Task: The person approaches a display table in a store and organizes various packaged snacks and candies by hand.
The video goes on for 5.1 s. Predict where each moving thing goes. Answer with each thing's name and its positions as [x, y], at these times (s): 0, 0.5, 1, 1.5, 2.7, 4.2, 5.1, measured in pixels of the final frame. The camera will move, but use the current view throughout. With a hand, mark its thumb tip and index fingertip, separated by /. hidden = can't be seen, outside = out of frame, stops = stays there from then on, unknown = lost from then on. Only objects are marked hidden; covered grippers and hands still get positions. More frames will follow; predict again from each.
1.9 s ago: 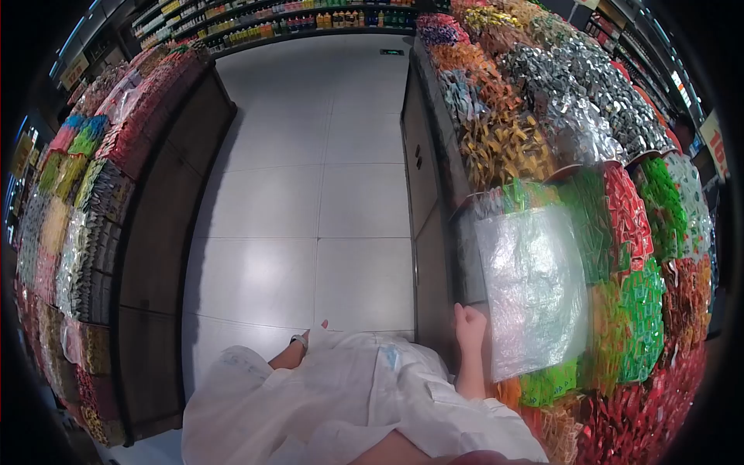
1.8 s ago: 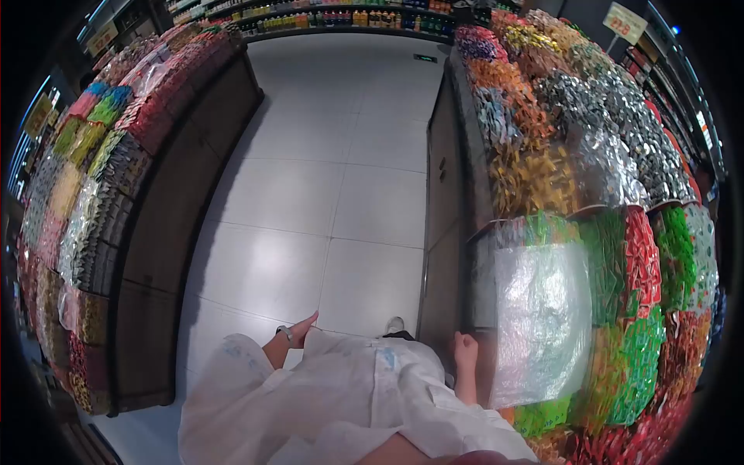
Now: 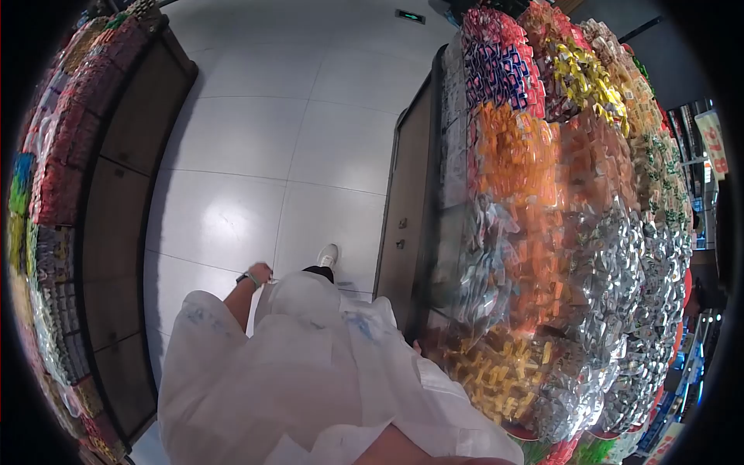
left hand: [271, 274]/[271, 274] [283, 222]/[279, 227] [430, 79]/[428, 63] [512, 73]/[520, 61] [522, 76]/[537, 77] stops
right hand: [415, 337]/[413, 338] [422, 299]/[416, 299] [440, 284]/[433, 281] [429, 191]/[421, 198] [528, 132]/[545, 142] stops

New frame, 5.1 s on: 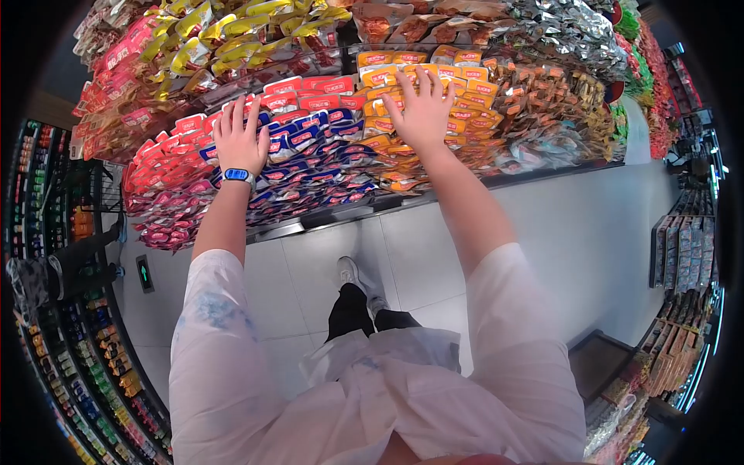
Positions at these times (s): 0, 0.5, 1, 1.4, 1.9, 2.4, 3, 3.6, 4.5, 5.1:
left hand: [264, 127]/[258, 97] [272, 132]/[260, 96] [271, 134]/[260, 96] [270, 134]/[258, 97] [268, 133]/[258, 98] [268, 130]/[261, 96] [283, 129]/[274, 93] [275, 122]/[271, 89] [277, 122]/[271, 90] [285, 137]/[264, 103]

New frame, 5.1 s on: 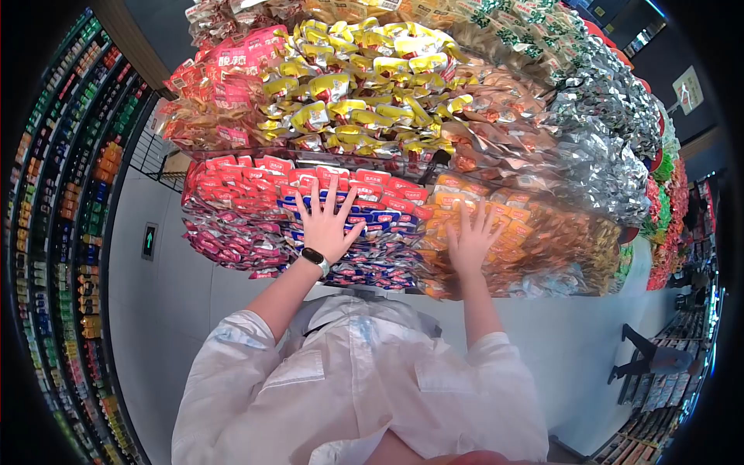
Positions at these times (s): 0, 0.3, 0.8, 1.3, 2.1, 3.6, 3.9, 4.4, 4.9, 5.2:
left hand: [361, 223]/[355, 187] [363, 219]/[356, 183] [352, 202]/[345, 176] [372, 104]/[362, 66] [476, 136]/[478, 124] [501, 137]/[492, 106] [501, 139]/[489, 107] [499, 144]/[485, 114] [494, 146]/[478, 122] [493, 157]/[482, 140]
right hand: [448, 224]/[462, 203] [449, 222]/[462, 202] [449, 219]/[464, 198] [450, 220]/[464, 200] [512, 155]/[515, 149] [508, 135]/[512, 127] [509, 136]/[514, 127] [509, 146]/[513, 129] [506, 149]/[507, 128] [508, 157]/[511, 143]

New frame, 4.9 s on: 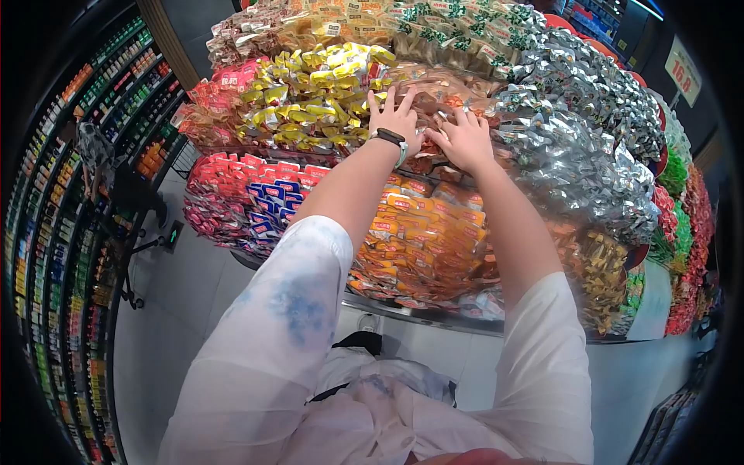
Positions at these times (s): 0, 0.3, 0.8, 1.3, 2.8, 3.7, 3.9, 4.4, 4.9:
left hand: [421, 135]/[407, 116] [416, 144]/[404, 129] [411, 142]/[403, 131] [413, 143]/[403, 131] [426, 125]/[414, 112] stops
right hand: [428, 134]/[438, 119] [425, 139]/[444, 133] [426, 138]/[445, 138] [426, 138]/[445, 140] [431, 108]/[441, 117] [430, 112]/[439, 123] [431, 114]/[441, 122] [433, 114]/[440, 118] [434, 112]/[441, 115]

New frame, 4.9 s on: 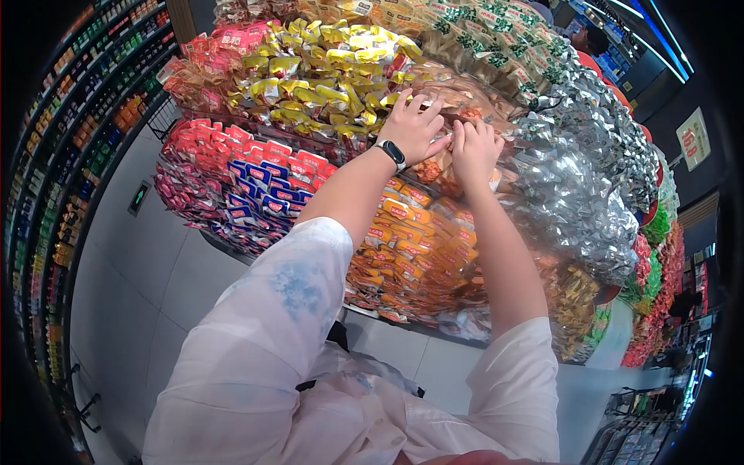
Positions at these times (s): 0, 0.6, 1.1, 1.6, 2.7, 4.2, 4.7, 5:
brown snack packet: hidden hidden hidden hidden [432, 159] [428, 157] [461, 148] [521, 117]
left hand: [446, 139]/[435, 123] [445, 129]/[439, 109] [435, 93]/[439, 91] [433, 94]/[437, 88] [394, 142]/[408, 137] [403, 149]/[419, 128] [404, 147]/[415, 140] [409, 149]/[417, 139]
right hand: [455, 125]/[461, 128] [454, 124]/[462, 129] [457, 129]/[464, 135] [457, 130]/[464, 139] [452, 176]/[452, 166] [434, 168]/[432, 158] [510, 154]/[497, 133] [568, 119]/[561, 97]

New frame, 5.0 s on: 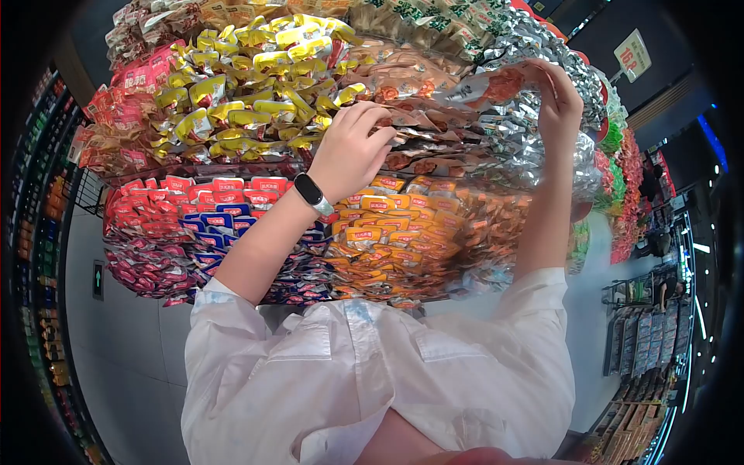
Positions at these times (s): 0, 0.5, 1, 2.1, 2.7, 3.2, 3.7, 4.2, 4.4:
brown snack packet: [491, 86] [451, 128] [416, 131] hidden hidden hidden hidden hidden hidden
left hand: [383, 145]/[390, 133] [382, 130]/[387, 118] [381, 124]/[383, 112] [387, 86]/[393, 73] [375, 77]/[379, 77] [365, 78]/[369, 77] [359, 90]/[368, 89] [357, 93]/[369, 92] [363, 91]/[373, 91]
right hand: [538, 81]/[531, 62] [503, 122]/[491, 105] [424, 151]/[414, 142] [459, 94]/[452, 86] [458, 96]/[457, 92] [442, 108]/[432, 95] [424, 84]/[423, 84] [433, 79]/[433, 73] [416, 88]/[413, 84]

